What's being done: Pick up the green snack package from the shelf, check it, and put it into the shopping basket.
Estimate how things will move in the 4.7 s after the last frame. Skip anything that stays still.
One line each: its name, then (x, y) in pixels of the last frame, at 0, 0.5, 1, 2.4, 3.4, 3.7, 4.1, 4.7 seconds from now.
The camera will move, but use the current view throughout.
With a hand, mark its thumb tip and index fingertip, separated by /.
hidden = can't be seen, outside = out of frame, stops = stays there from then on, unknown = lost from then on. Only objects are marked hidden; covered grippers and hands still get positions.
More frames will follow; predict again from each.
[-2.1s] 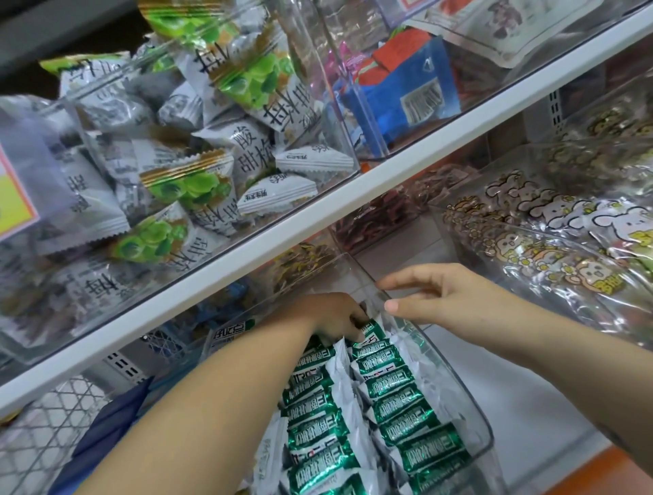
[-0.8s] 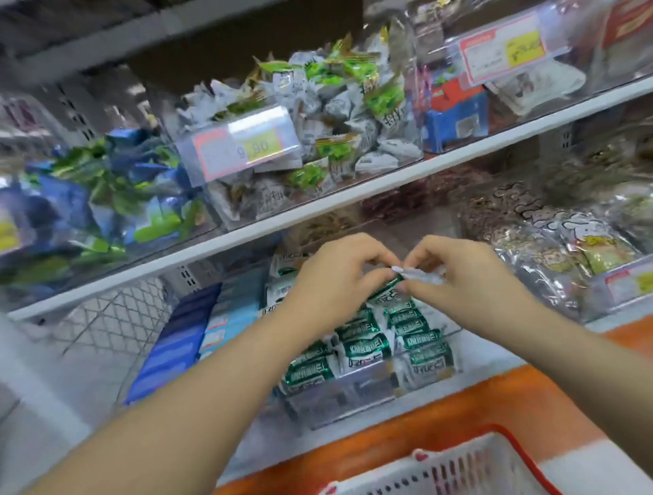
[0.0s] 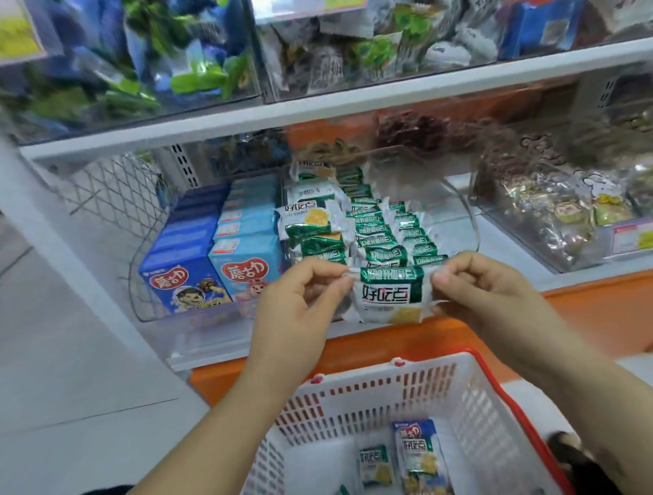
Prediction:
green and white cracker packet: (392, 294) (404, 317) (390, 324) (384, 302) (434, 282) (442, 268) (460, 251) (462, 272)
green and white cracker packet: (308, 219) (308, 219) (308, 219) (308, 219) (312, 218) (306, 214) (380, 234) (440, 245)
left hand: (348, 276)/(356, 277) (382, 317)/(384, 304) (361, 328)/(363, 322) (343, 313)/(364, 320) (314, 224)/(290, 192) (314, 230)/(291, 196) (409, 269)/(394, 212) (464, 270)/(455, 227)
right hand: (445, 285)/(437, 286) (420, 282)/(416, 304) (407, 300)/(402, 315) (421, 289)/(405, 295) (439, 276)/(440, 248) (449, 270)/(452, 240) (470, 250)/(471, 214) (458, 264)/(469, 225)

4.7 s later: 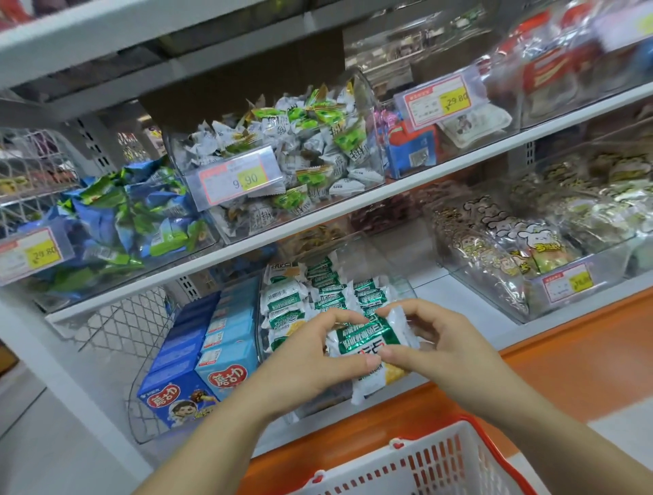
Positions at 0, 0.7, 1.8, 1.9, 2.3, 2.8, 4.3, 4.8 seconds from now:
green and white cracker packet: (380, 359) (359, 249) (362, 270) (362, 270) (366, 275) (367, 280) hidden hidden
green and white cracker packet: (362, 337) (354, 238) (361, 261) (361, 261) hidden hidden hidden hidden
green and white cracker packet: (285, 297) hidden hidden hidden hidden hidden (273, 285) (256, 282)
left hand: (381, 357)/(373, 318) (371, 253)/(347, 242) (358, 274)/(359, 255) (362, 275)/(361, 259) (366, 268)/(370, 263) (359, 271)/(370, 275) (274, 293)/(272, 271) (243, 272)/(255, 274)
right hand: (376, 352)/(374, 320) (380, 254)/(383, 238) (383, 254)/(380, 246) (383, 253)/(381, 246) (383, 253)/(380, 245) (384, 254)/(381, 246) (294, 328)/(299, 298) (306, 314)/(297, 302)

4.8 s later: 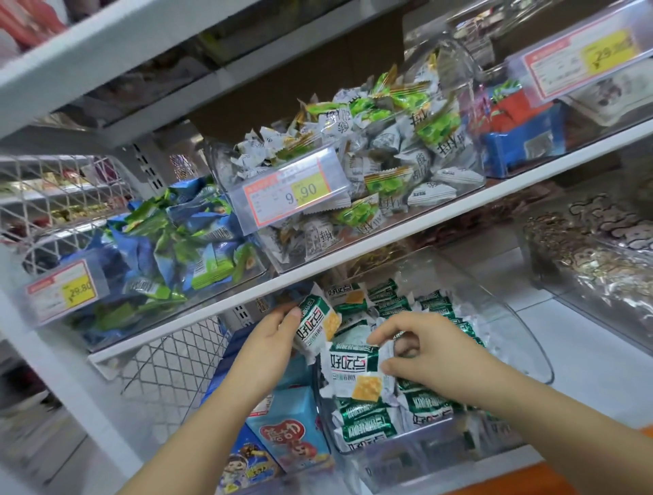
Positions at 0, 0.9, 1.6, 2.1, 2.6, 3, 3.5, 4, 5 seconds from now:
green and white cracker packet: (315, 322) (421, 280) (426, 268) (435, 273) stops
green and white cracker packet: (356, 371) (444, 297) (438, 274) (443, 282) (443, 281) (443, 281) (443, 281) (443, 281) hidden
green and white cracker packet: (347, 299) (347, 299) (347, 299) (347, 299) (343, 295) (342, 280) (444, 309) (444, 301) (443, 299)
green and white cracker packet: hidden hidden hidden hidden (350, 314) (350, 314) (351, 307) (351, 301) (432, 276)
left hand: (297, 304)/(312, 307) (426, 320)/(418, 277) (442, 295)/(413, 253) (433, 286)/(424, 257) (356, 289)/(335, 275) (344, 276)/(315, 271) (433, 311)/(431, 273) (351, 289)/(341, 297) (455, 304)/(438, 261)
right hand: (378, 361)/(366, 345) (438, 292)/(430, 276) (475, 293)/(468, 275) (469, 289)/(465, 274) (471, 290)/(466, 283) (471, 289)/(467, 278) (456, 302)/(454, 293) (457, 293)/(458, 289) (457, 292)/(455, 280)

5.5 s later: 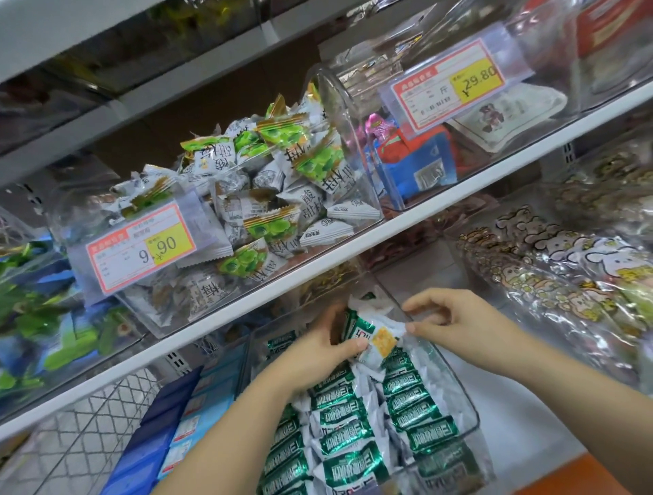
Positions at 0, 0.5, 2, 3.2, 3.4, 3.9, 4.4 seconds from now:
green and white cracker packet: (375, 337) (390, 343) hidden hidden hidden hidden hidden
green and white cracker packet: (362, 319) (382, 324) hidden hidden hidden hidden hidden
green and white cracker packet: (272, 405) (272, 405) (336, 359) (374, 327) (378, 335) (387, 338) (407, 374)
green and white cracker packet: hidden (277, 369) hidden (332, 336) (344, 334) (374, 325) (398, 354)
left hand: (370, 333)/(347, 297) (384, 335)/(381, 304) (331, 358)/(336, 317) (337, 324)/(338, 318) (349, 311)/(354, 307) (394, 345)/(371, 309) (413, 382)/(406, 330)
right hand: (401, 325)/(400, 310) (401, 324)/(400, 313) (348, 359)/(327, 318) (372, 328)/(382, 308) (373, 336)/(390, 320) (412, 318)/(417, 303) (414, 349)/(408, 323)

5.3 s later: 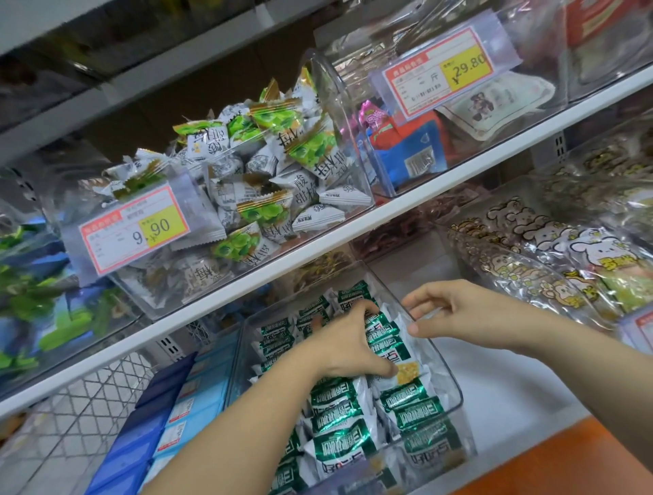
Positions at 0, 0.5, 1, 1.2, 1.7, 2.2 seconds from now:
green and white cracker packet: (394, 360) (384, 336) (383, 339) (386, 344) (370, 350) (370, 350)
green and white cracker packet: (385, 338) (372, 317) (375, 323) (379, 327) (365, 331) (365, 331)
left hand: (396, 372)/(382, 309) (387, 341)/(372, 289) (388, 338)/(381, 296) (390, 343)/(384, 301) (339, 382)/(337, 340) (326, 419)/(318, 375)
right hand: (400, 330)/(398, 308) (399, 330)/(396, 306) (398, 330)/(395, 308) (397, 327)/(394, 308) (367, 365)/(354, 330) (333, 421)/(334, 373)

